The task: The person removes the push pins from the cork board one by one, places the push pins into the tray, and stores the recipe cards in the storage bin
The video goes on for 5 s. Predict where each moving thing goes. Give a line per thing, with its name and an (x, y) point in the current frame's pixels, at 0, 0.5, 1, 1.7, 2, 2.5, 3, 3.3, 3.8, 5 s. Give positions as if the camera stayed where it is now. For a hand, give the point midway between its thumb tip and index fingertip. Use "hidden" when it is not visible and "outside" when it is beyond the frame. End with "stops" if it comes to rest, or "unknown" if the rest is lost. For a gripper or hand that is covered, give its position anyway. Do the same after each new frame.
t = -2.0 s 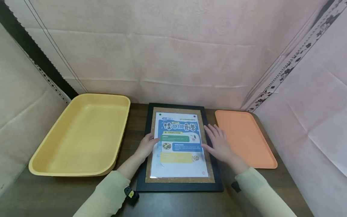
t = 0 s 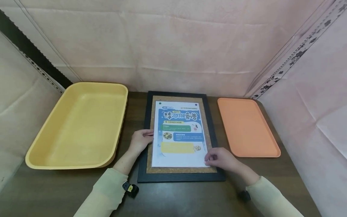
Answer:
pale pink push pin: (206, 163) (206, 162) (205, 163) (206, 162) (206, 162) (206, 162) (212, 152) (219, 144) (234, 129) (237, 127)
right hand: (204, 162) (203, 164) (202, 164) (204, 164) (204, 164) (205, 168) (211, 154) (218, 145) (233, 130) (238, 127)

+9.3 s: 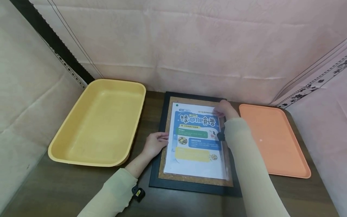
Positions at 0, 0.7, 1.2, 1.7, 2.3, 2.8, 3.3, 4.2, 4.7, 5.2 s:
purple push pin: (215, 109) (215, 109) (219, 110) (232, 113) (253, 122) (265, 134) (266, 138) (266, 145) stops
right hand: (214, 110) (213, 109) (218, 108) (231, 110) (251, 118) (264, 128) unknown

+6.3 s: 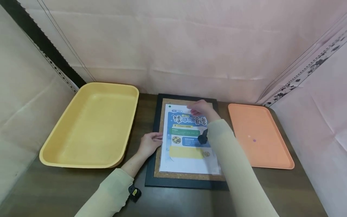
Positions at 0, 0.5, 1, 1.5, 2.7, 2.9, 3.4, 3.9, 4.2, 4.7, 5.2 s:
green push pin: (170, 106) (170, 106) (170, 106) (169, 106) (170, 107) (169, 107) (169, 106) (169, 106) (170, 106) (178, 106) (196, 108)
right hand: (188, 107) (175, 109) (170, 107) (169, 107) (169, 108) (169, 108) (169, 107) (168, 108) (170, 108) (178, 108) (195, 110)

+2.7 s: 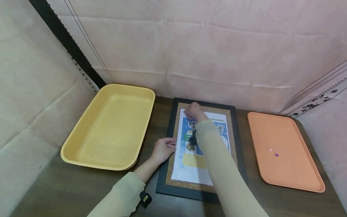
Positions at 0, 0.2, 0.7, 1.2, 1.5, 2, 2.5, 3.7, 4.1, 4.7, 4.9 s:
green push pin: (185, 112) (184, 112) (185, 111) (184, 111) (186, 111) (194, 111) (212, 115) (268, 135) (274, 143) stops
right hand: (184, 112) (184, 112) (184, 112) (183, 113) (185, 112) (193, 113) (211, 117) (265, 133) (271, 143) (274, 147) (273, 147)

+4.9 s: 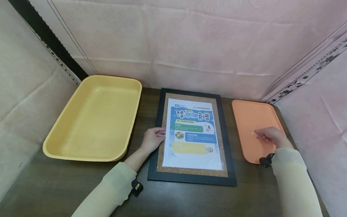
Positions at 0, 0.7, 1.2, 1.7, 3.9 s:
laminated recipe cards: (192, 133) (192, 133) (187, 127) (160, 114) hidden
left hand: (165, 132) (169, 127) (161, 118) (127, 102) unknown
right hand: (254, 132) (258, 130) (256, 128) (243, 126) (235, 136)

